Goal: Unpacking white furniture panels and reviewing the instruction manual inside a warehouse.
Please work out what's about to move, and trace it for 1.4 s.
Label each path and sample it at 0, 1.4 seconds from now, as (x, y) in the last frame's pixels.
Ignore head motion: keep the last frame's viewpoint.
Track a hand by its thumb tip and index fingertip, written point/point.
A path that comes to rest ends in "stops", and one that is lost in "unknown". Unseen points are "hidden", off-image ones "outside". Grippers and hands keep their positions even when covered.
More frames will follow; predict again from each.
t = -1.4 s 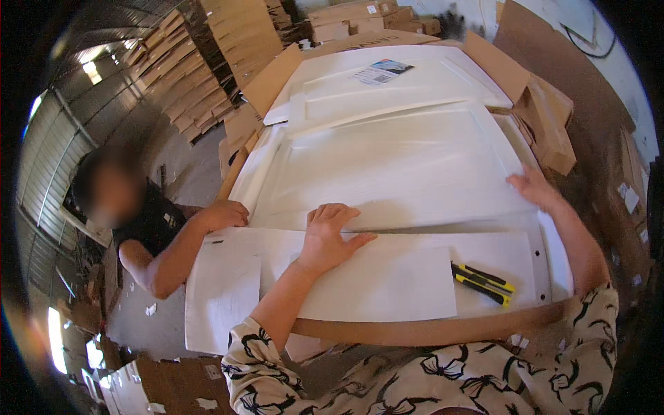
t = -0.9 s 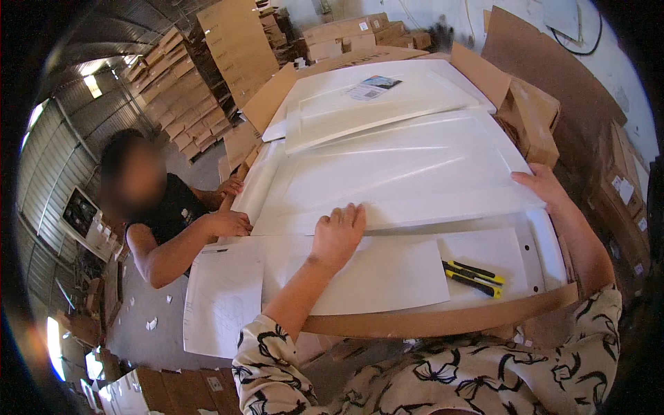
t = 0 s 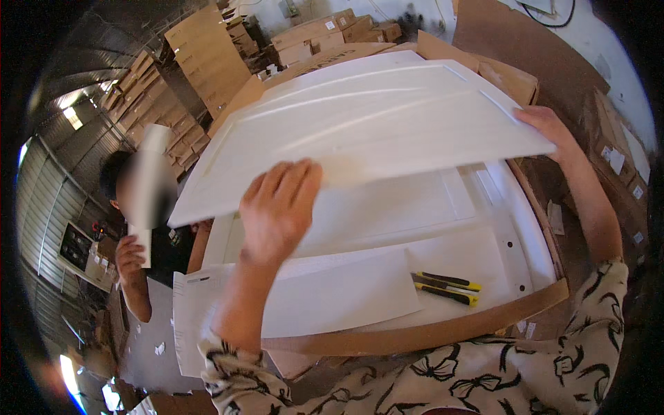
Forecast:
white door panel with diagonal brace: (363, 124) (340, 111)
plain white framed panel: (363, 213) (348, 201)
left hand: (308, 187)/(316, 172) (249, 247)/(231, 250)
right hand: (514, 114)/(510, 121) (463, 221)/(478, 202)

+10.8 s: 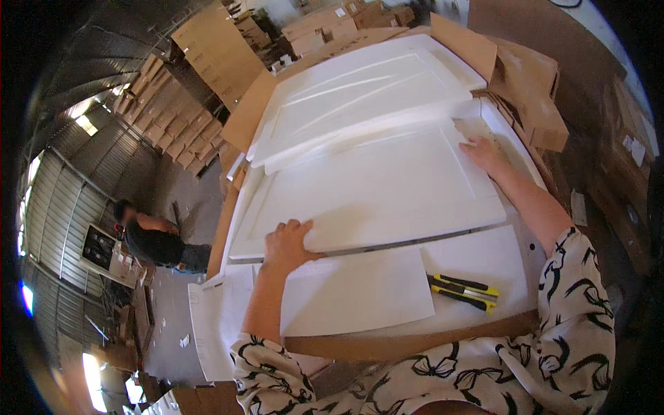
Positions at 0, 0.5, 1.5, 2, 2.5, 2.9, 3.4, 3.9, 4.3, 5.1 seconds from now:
white door panel with diagonal brace: (353, 102) (353, 102) (353, 102) (360, 101) (359, 90) (357, 100) (356, 108) (372, 155) (366, 184) (349, 184)
white door panel with label: hidden hidden hidden hidden hidden hidden (348, 150) (371, 213) (361, 265) (346, 248)
left hand: (318, 259)/(309, 223) (311, 260)/(307, 225) (320, 255)/(314, 254) (316, 261)/(311, 262) (314, 256)/(309, 257) (307, 239)/(302, 238) (281, 152)/(293, 162) (322, 205)/(325, 209) (304, 265)/(307, 268) (292, 257)/(300, 266)
right hand: (463, 146)/(469, 141) (459, 141)/(461, 138) (451, 183)/(451, 176) (448, 90)/(459, 95) (443, 69)/(455, 71) (445, 99)/(461, 100) (429, 123)/(437, 136) (489, 137)/(488, 148) (501, 167)/(504, 179) (466, 151)/(467, 159)

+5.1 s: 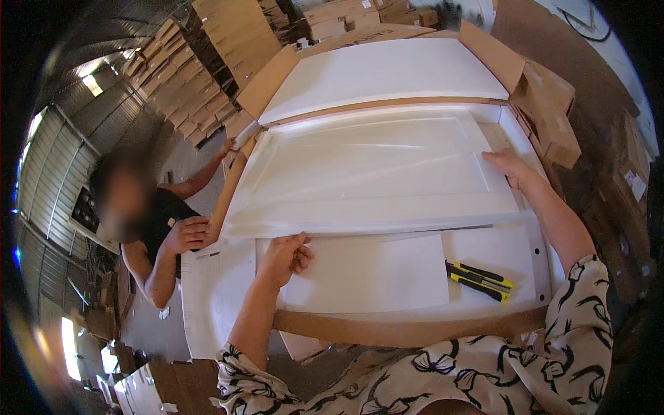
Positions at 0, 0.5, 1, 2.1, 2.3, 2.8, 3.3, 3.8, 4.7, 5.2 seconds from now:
white door panel with diagonal brace: (365, 168) (376, 171) (390, 169) (398, 168) (398, 166) (389, 168) stops
long narrow cardboard box: (548, 119) (548, 119) (548, 119) (548, 119) (548, 119) (548, 119) (548, 119) (548, 119) (560, 114) (564, 138)
left hand: (302, 233)/(308, 243) (319, 216)/(311, 220) (329, 235)/(324, 228) (345, 247)/(339, 239) (343, 256)/(340, 242) (326, 250)/(313, 238) (315, 235)/(307, 229) (326, 239)/(316, 224) (367, 240)/(361, 218) (353, 243)/(343, 223)
right hand: (483, 153)/(482, 161) (489, 160)/(482, 164) (481, 160)/(487, 166) (487, 173)/(486, 184) (493, 189)/(490, 208) (500, 252)/(505, 244) (505, 192)/(503, 196) (503, 173)/(506, 186) (540, 115)/(561, 104) (561, 128)/(560, 120)

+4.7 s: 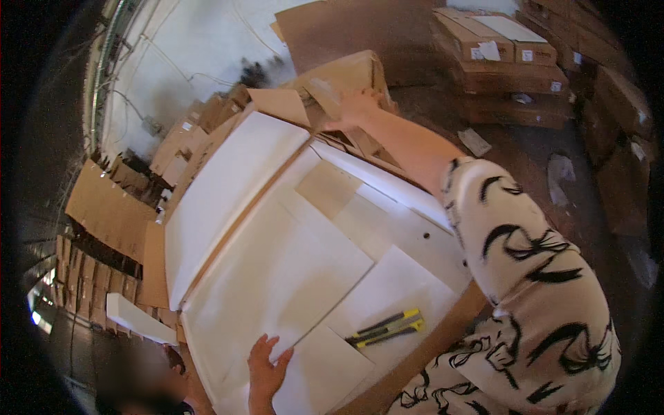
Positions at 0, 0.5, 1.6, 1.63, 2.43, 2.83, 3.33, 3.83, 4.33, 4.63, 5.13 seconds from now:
long narrow cardboard box: (348, 104) (366, 120) (381, 217) (382, 215) (375, 219) (353, 235) stops
yellow and black utility knives: (387, 329) (387, 329) (387, 329) (387, 329) (387, 329) (387, 329) (387, 329) (387, 329) (365, 320) (381, 302) (398, 255)
left hand: (289, 354)/(274, 342) (287, 359)/(271, 350) (292, 348)/(280, 341) (291, 349)/(279, 342) (233, 365)/(228, 367) (213, 375)/(213, 376) outside outside outside outside outside
right hand: (331, 127)/(343, 93) (354, 118)/(353, 108) (395, 237)/(385, 198) (395, 238)/(387, 200) (380, 218)/(370, 205) (384, 217)/(373, 204) (382, 206)/(371, 195) (301, 356)/(260, 347) (374, 311)/(369, 293) (406, 299)/(396, 282) (424, 250)/(416, 234)

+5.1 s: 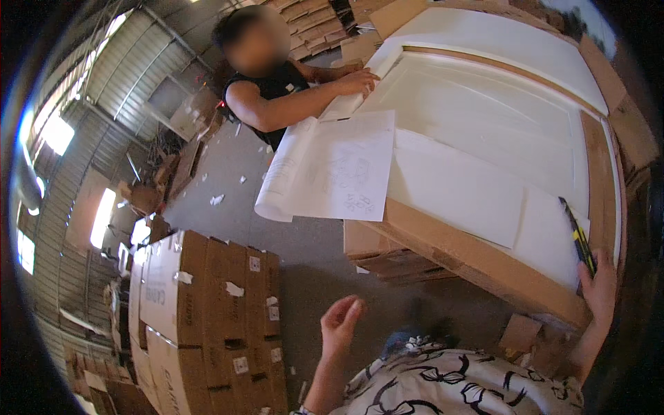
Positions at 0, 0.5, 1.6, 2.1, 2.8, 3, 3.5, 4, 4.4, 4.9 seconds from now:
yellow and black utility knives: (581, 244) (585, 241) (591, 248) (585, 246) (586, 252) (584, 249) (584, 246) (576, 239) (513, 233) hidden
white paper instruction manual: (332, 168) (332, 168) (329, 154) (382, 67) (457, 141) stops
long white foam sheet: (456, 192) (456, 192) (456, 192) (456, 192) (456, 192) (456, 192) (456, 192) (456, 192) (394, 165) (426, 174)
left hand: (357, 303)/(358, 297) (344, 316)/(344, 311) (290, 182)/(285, 169) (340, 75)/(338, 50) (330, 118)/(324, 118) (326, 118)/(321, 123) (322, 122)/(314, 117) (321, 132)/(316, 133) (322, 127)/(327, 124) (335, 118)/(341, 116)
right hand: (585, 267)/(593, 255) (585, 257)/(599, 252) (587, 256)/(600, 259) (580, 256)/(591, 257) (581, 271)/(592, 271) (583, 268)/(593, 266) (580, 266)/(592, 263) (568, 246)/(580, 232) (375, 117)/(379, 111) (382, 121)/(394, 126)

